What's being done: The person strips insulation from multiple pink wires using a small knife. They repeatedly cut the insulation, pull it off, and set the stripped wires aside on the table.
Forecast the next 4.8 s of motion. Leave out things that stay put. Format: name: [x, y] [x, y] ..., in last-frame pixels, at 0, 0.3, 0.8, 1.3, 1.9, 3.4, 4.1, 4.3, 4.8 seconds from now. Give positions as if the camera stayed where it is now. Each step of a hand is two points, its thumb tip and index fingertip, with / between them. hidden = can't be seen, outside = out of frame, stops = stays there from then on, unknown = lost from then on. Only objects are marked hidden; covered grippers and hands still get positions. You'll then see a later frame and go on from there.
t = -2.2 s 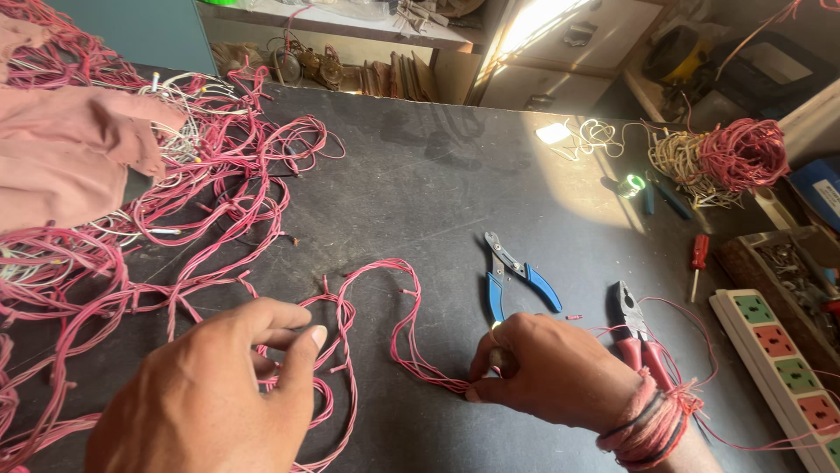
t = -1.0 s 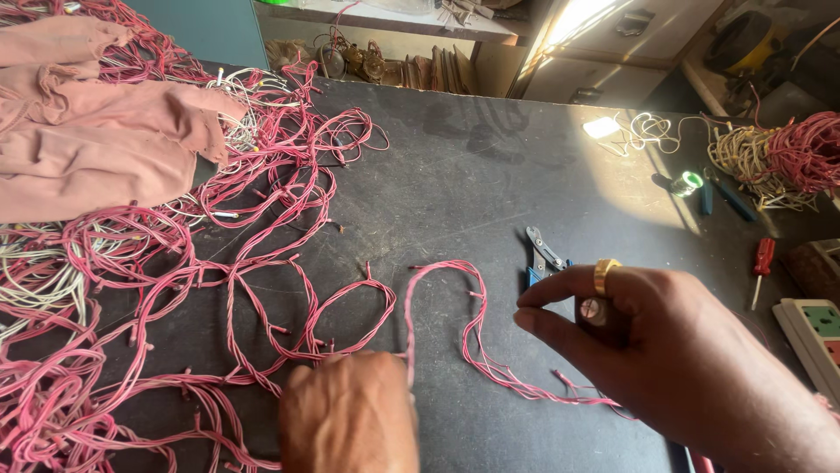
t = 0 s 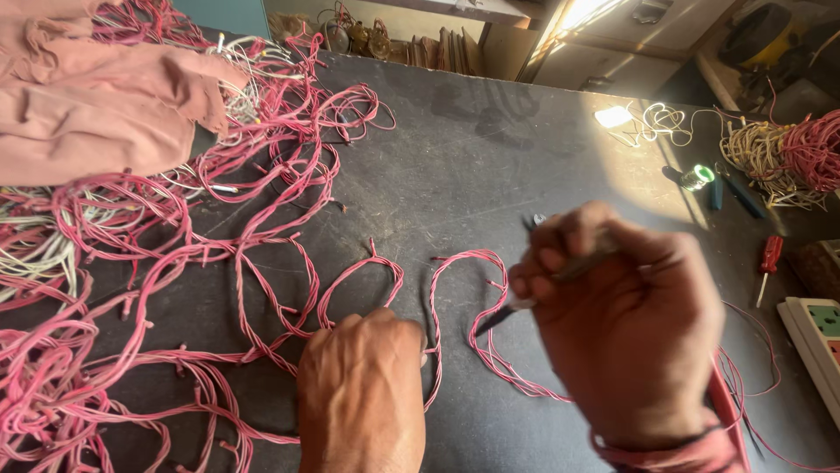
small knife-like tool with dark tip: [545, 282] [508, 296] [497, 298] [499, 297] [492, 293] [501, 291] stops
left hand: [410, 348]/[408, 353] [409, 350]/[407, 344] [410, 352]/[411, 358] [412, 350]/[412, 359] [410, 354]/[406, 357] [427, 352]/[414, 350] [423, 353]/[412, 357] stops
right hand: [637, 229]/[592, 257] [573, 260]/[537, 275] [550, 267]/[518, 279] [544, 266]/[515, 278] [542, 258]/[494, 263] [545, 254]/[522, 268] stops

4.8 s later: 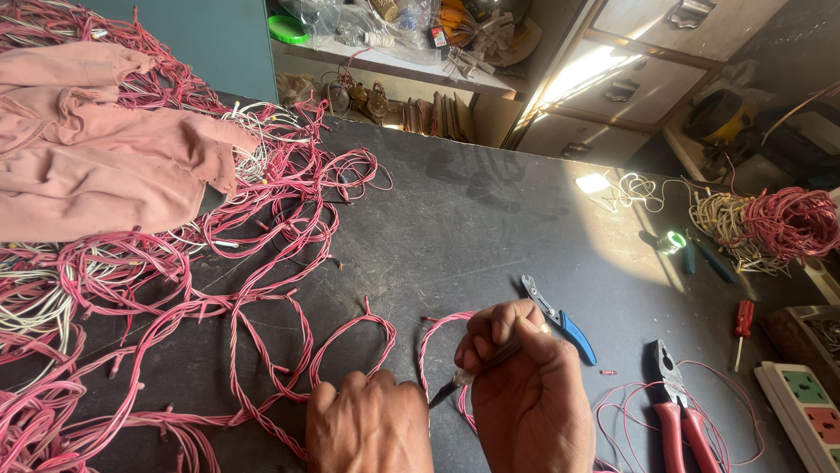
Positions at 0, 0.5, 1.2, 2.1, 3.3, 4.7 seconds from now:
small knife-like tool with dark tip: [486, 361] [487, 360] [490, 362] [494, 366] [551, 354] [553, 350]
left hand: [412, 421]/[399, 422] [409, 419]/[400, 421] [416, 411]/[403, 414] [408, 423]/[397, 425] [397, 400]/[390, 377] [396, 402]/[394, 377]
right hand: [532, 326]/[505, 336] [539, 320]/[512, 324] [549, 317]/[523, 327] [556, 329]/[531, 328] [586, 296]/[577, 303] [592, 296]/[586, 302]

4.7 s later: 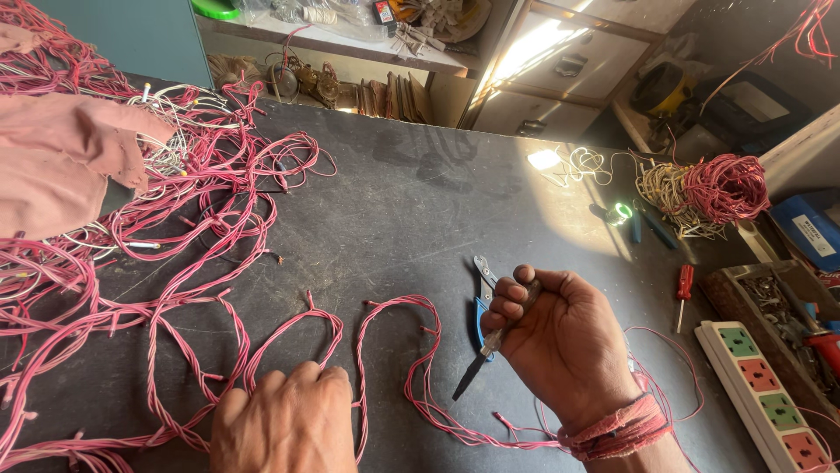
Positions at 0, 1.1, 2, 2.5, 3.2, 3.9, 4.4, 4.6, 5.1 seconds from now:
small knife-like tool with dark tip: [499, 331] [503, 329] [502, 328] [571, 329] [482, 349] [512, 321] [488, 345] [498, 344] [520, 341]
twisted pink wire strand: [364, 402] [363, 403] [363, 402] [363, 404] [389, 379] [387, 363] [367, 375] [364, 380] [361, 397]
left hand: [334, 399]/[331, 373] [330, 398]/[326, 379] [325, 391]/[326, 374] [339, 407]/[331, 400] [356, 389]/[354, 373] [356, 374]/[354, 355] [333, 379]/[330, 369] [332, 379]/[331, 373] [329, 384]/[335, 377]
right hand: [536, 273]/[530, 280] [540, 272]/[537, 278] [544, 271]/[538, 278] [581, 229]/[570, 247] [425, 356]/[412, 332] [467, 331]/[469, 317] [427, 370]/[465, 357] [433, 374]/[470, 350] [476, 388]/[513, 355]

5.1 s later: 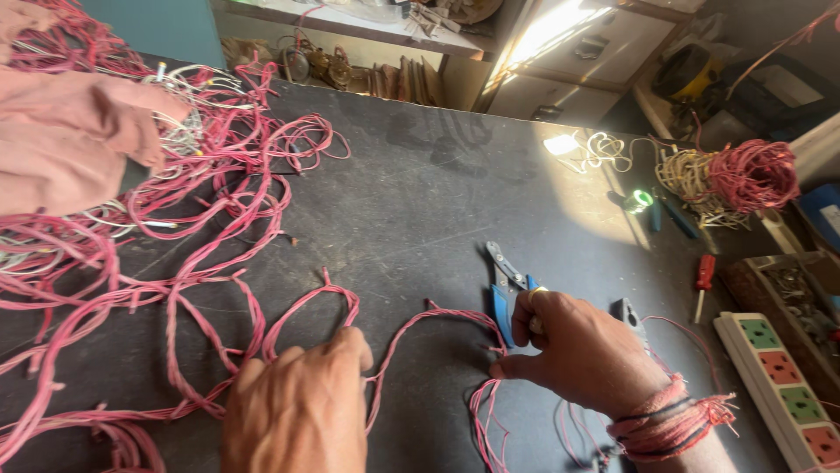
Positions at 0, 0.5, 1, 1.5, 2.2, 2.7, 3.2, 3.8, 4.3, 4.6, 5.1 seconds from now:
small knife-like tool with dark tip: [537, 325] [540, 307] [534, 316] [521, 322] [509, 328] [499, 348] [502, 340] [518, 313] [513, 312] [511, 311] [506, 315]
twisted pink wire strand: [379, 377] [380, 377] [382, 376] [383, 377] [407, 304] [412, 308] [399, 309] stops
left hand: [348, 364]/[353, 357] [348, 361]/[348, 354] [353, 361]/[353, 356] [356, 375]/[353, 364] [424, 360]/[441, 336] [426, 364]/[434, 353] [432, 368]/[424, 357] [433, 366]/[422, 358] [432, 366]/[420, 363] [432, 364]/[420, 361] [438, 361]/[415, 360]
right hand: [493, 371]/[529, 339] [494, 321]/[501, 315] [484, 330]/[500, 323] [473, 336]/[477, 324] [468, 354]/[467, 340] [450, 385]/[475, 372] [457, 378]/[472, 366] [584, 257]/[565, 281] [586, 263]/[564, 284] [584, 262]/[559, 286] [576, 268]/[552, 288]

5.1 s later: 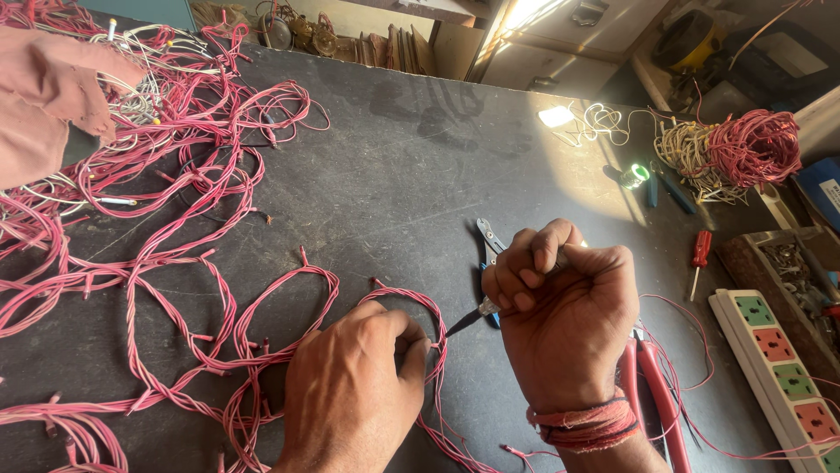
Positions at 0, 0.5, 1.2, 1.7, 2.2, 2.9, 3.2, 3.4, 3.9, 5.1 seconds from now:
small knife-like tool with dark tip: [500, 298] [504, 295] [503, 296] [510, 291] [518, 286] [506, 315] [502, 326] [493, 331] hidden hidden
twisted pink wire strand: [385, 292] [385, 289] [384, 289] [388, 292] [387, 291] [389, 293] [344, 396] [347, 391] [353, 389] [356, 381]
left hand: [426, 348]/[402, 347] [421, 350]/[404, 349] [425, 351]/[407, 350] [426, 349]/[406, 321] [425, 353]/[412, 343] [409, 328]/[403, 308] [317, 303]/[308, 299] [323, 361]/[317, 354] [343, 387]/[332, 377] [306, 386]/[304, 396]
right hand: [578, 247]/[551, 269] [585, 241]/[557, 263] [583, 244]/[556, 266] [589, 248]/[556, 263] [590, 244]/[561, 255] [533, 239]/[518, 250] [444, 349]/[452, 342] [439, 363]/[448, 350] [454, 314]/[462, 313] [484, 299]/[449, 328]

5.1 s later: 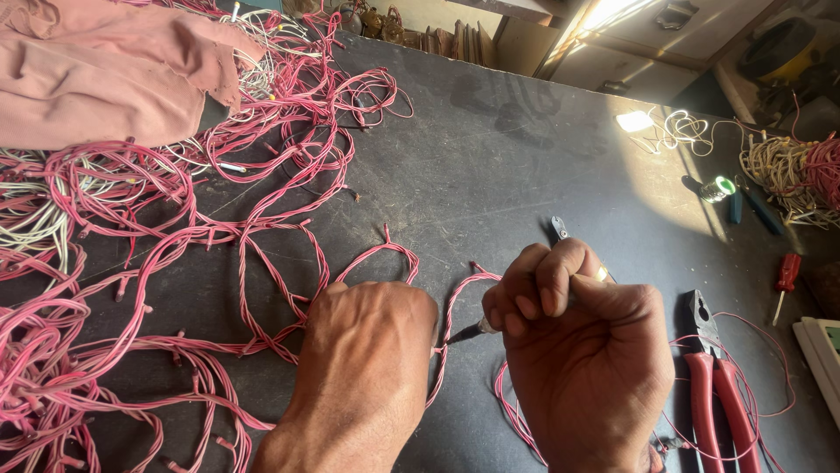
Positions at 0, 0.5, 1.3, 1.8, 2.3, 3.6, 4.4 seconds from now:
small knife-like tool with dark tip: hidden hidden hidden hidden [549, 333] [593, 303] [597, 303]
twisted pink wire strand: [444, 351] [444, 351] [446, 352] [457, 348] [491, 312] [467, 337] [468, 349]
left hand: [395, 350]/[394, 359] [399, 346]/[398, 355] [402, 328]/[407, 338] [420, 317]/[423, 330] [462, 312]/[454, 303] [138, 176]/[102, 166] [358, 288]/[369, 287]
right hand: [599, 282]/[563, 305] [598, 279]/[565, 302] [591, 269]/[556, 287] [594, 247]/[577, 267] [483, 350]/[506, 361] [537, 307]/[547, 317] [540, 310]/[546, 321]

